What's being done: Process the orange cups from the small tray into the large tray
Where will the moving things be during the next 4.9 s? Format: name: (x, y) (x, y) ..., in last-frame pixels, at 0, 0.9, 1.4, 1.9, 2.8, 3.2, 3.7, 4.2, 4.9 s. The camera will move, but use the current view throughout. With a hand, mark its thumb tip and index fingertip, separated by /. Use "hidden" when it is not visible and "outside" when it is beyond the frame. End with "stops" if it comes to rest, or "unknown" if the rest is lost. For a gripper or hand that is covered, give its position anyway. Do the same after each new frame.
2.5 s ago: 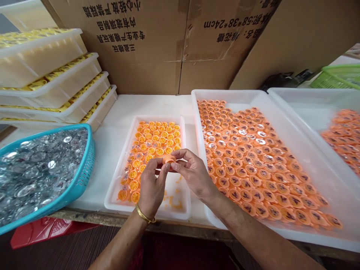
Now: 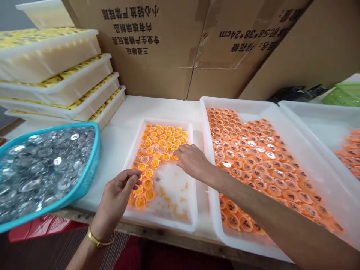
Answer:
orange cup: (174, 157) (176, 179) (174, 187) (173, 188) (174, 180) (173, 179) (176, 173) (175, 172) (179, 169)
clear plastic lid: hidden hidden hidden hidden hidden (161, 177) (163, 175) (175, 172) (179, 169)
left hand: (138, 175)/(141, 173) (129, 192)/(133, 189) (122, 195)/(123, 190) (121, 190)/(120, 195) (157, 186)/(165, 173) (162, 180)/(161, 174) (160, 173)/(161, 172) (176, 169)/(171, 170) (181, 169)/(176, 169)
right hand: (178, 161)/(175, 157) (181, 182)/(179, 180) (175, 192)/(174, 184) (175, 192)/(174, 186) (172, 183)/(172, 177) (170, 185)/(171, 175) (174, 178)/(173, 166) (175, 178)/(170, 169) (182, 172)/(179, 162)

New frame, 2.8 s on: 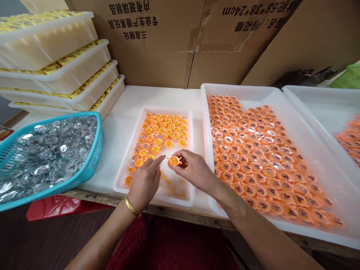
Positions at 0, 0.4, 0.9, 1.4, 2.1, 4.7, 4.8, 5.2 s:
orange cup: (174, 161) (172, 160) (175, 154) (174, 154) (178, 151) (246, 99) (246, 100) hidden
clear plastic lid: hidden (161, 158) (163, 157) (174, 154) (178, 151) (247, 99) (246, 99) hidden
left hand: (158, 167)/(165, 156) (162, 160)/(161, 156) (160, 155)/(161, 154) (175, 151)/(171, 153) (180, 150)/(176, 151) unknown
right hand: (171, 164)/(172, 159) (169, 165)/(170, 157) (173, 159)/(172, 149) (174, 159)/(169, 151) (180, 153)/(178, 144) (249, 107)/(244, 96) (250, 107)/(245, 95) (257, 100)/(257, 99)

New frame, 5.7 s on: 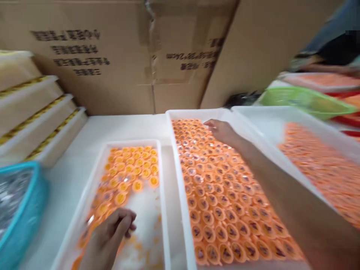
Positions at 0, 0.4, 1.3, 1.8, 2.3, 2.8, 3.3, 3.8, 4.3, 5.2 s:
orange cup: hidden hidden (113, 237) (119, 237) (128, 234) (135, 213) (136, 214) (143, 203) (140, 207) (134, 217)
left hand: (127, 213)/(129, 220) (78, 236)/(84, 236) (77, 266)/outside (116, 230)/(121, 220) (133, 236)/(134, 220) (117, 225)/(122, 224) (128, 226)/(128, 228) (117, 217)/(119, 221) (126, 222)/(128, 230) (113, 220)/(115, 224)
right hand: (210, 128)/(202, 126) (135, 241)/(127, 239) (117, 235)/(120, 239) (129, 237)/(129, 242) (141, 241)/(139, 246) (144, 220)/(145, 224) (144, 222)/(144, 225) (149, 213)/(151, 214) (147, 215)/(149, 218) (145, 224)/(143, 227)

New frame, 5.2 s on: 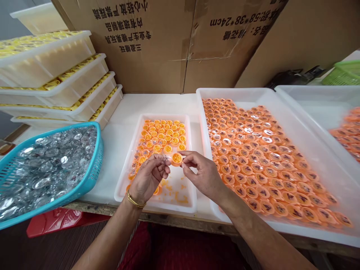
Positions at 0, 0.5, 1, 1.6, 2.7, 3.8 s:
orange cup: (177, 159) (176, 159) (176, 159) (177, 158) (173, 165) (185, 154)
clear plastic lid: (166, 160) (163, 159) (163, 158) (157, 161) (173, 163) (185, 154)
left hand: (162, 157)/(164, 160) (164, 159)/(164, 159) (162, 159)/(164, 155) (160, 167)/(160, 156) (176, 164)/(179, 159) (185, 154)/(184, 154)
right hand: (184, 164)/(184, 165) (184, 165)/(183, 166) (184, 165)/(184, 166) (184, 163)/(185, 166) (181, 169)/(180, 171) (186, 157)/(182, 155)

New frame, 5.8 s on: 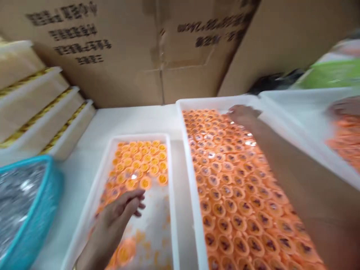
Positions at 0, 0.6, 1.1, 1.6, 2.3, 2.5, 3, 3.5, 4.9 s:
orange cup: (125, 254) (125, 254) (127, 248) (138, 226) (148, 214) (147, 216) (145, 219) (142, 222) (137, 219)
clear plastic lid: hidden hidden hidden hidden hidden hidden hidden (115, 253) (123, 243)
left hand: (137, 198)/(142, 193) (67, 247)/(77, 243) (87, 240)/(85, 245) (83, 262)/(89, 269) outside outside outside (108, 260)/outside (125, 247)/(127, 241)
right hand: (226, 99)/(223, 115) outside/(123, 262) (123, 265)/(125, 249) (123, 248)/(129, 221) (139, 231)/(142, 218) (135, 234)/(140, 211) (136, 232)/(135, 218) (125, 247)/(129, 210) (132, 238)/(131, 211)

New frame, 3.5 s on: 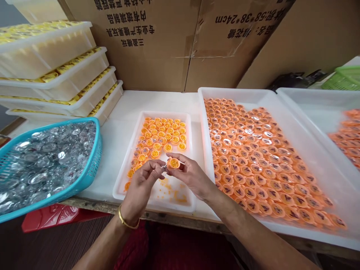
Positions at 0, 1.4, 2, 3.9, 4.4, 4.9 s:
orange cup: (174, 163) (172, 158) (174, 158) hidden (251, 105) hidden
clear plastic lid: (164, 167) (168, 165) (174, 158) hidden (251, 105) hidden
left hand: (161, 169)/(162, 175) (170, 165)/(169, 165) (175, 158)/(169, 160) unknown
right hand: (168, 169)/(166, 153) (175, 162)/(170, 151) (173, 159)/(175, 154) unknown

